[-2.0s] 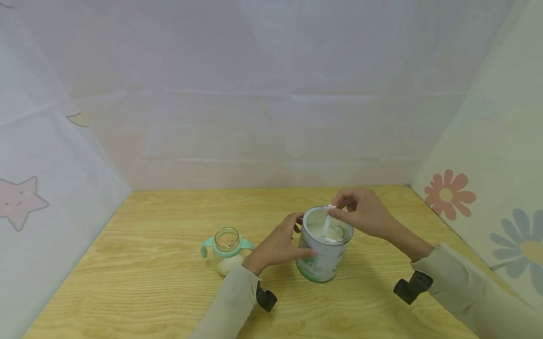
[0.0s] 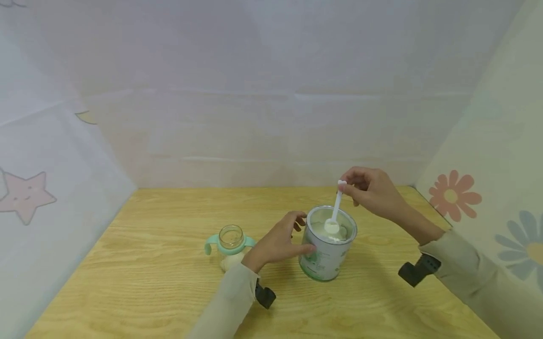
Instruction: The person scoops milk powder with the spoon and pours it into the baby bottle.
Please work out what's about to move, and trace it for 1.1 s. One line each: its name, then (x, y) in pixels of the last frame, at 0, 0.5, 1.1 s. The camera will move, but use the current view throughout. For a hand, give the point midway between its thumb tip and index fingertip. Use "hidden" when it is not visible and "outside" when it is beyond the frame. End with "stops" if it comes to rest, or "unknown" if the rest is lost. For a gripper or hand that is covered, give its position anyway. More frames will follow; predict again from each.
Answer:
white plastic measuring spoon: (336, 209) (335, 203) (328, 198)
left hand: (317, 232) (309, 231) (291, 221)
right hand: (345, 189) (343, 182) (334, 177)

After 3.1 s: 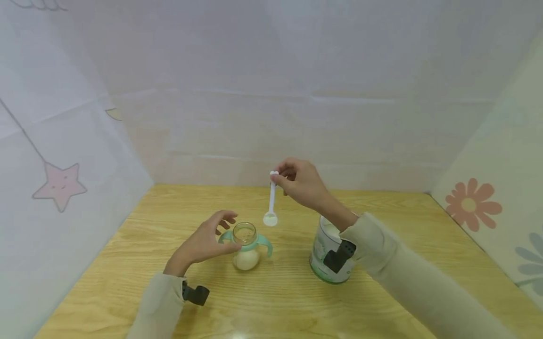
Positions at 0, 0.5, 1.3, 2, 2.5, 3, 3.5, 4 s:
white plastic measuring spoon: (272, 201) (257, 207) (249, 218) (253, 227) (253, 227) (253, 231) (254, 223) (272, 218)
left hand: (244, 230) (242, 234) (246, 240) (248, 241) (248, 241) (249, 241) (249, 239) (251, 231)
right hand: (277, 178) (263, 188) (257, 208) (262, 228) (263, 230) (264, 229) (266, 217) (282, 204)

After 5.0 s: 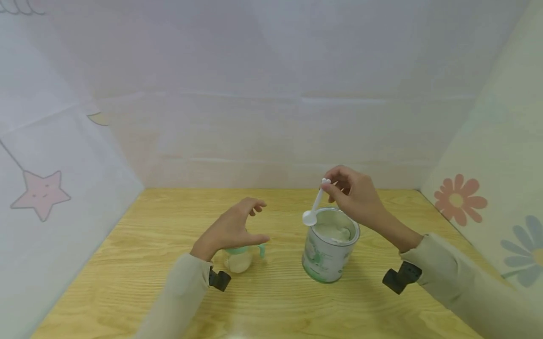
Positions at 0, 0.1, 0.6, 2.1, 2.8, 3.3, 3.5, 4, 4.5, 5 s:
white plastic measuring spoon: (316, 203) (322, 200) (338, 206) (339, 229) (338, 231) (338, 228) (338, 224) (340, 221) (341, 220) (342, 215)
left hand: (273, 222) (277, 222) (302, 222) (322, 237) stops
right hand: (329, 186) (335, 185) (349, 192) (351, 224) (348, 231) (347, 222) (349, 215) (350, 210) (351, 206) (352, 195)

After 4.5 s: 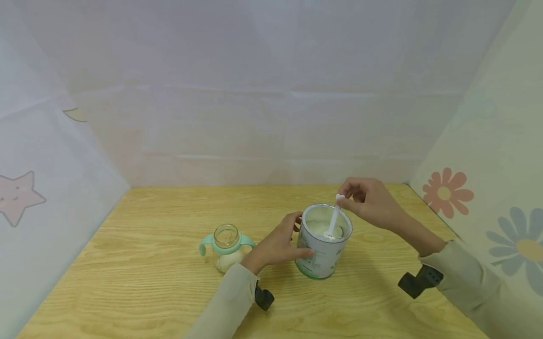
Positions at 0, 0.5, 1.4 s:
right hand: (344, 203) (345, 192) unknown

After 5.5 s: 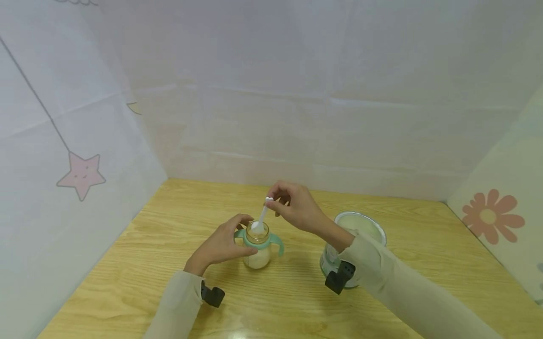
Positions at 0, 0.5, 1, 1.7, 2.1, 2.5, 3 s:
white plastic measuring spoon: (262, 216) (263, 222) (266, 224) (265, 228) (265, 226) (271, 219) (297, 213)
right hand: (272, 203) (274, 218) (277, 224) (278, 226) (278, 223) (283, 213) (310, 200)

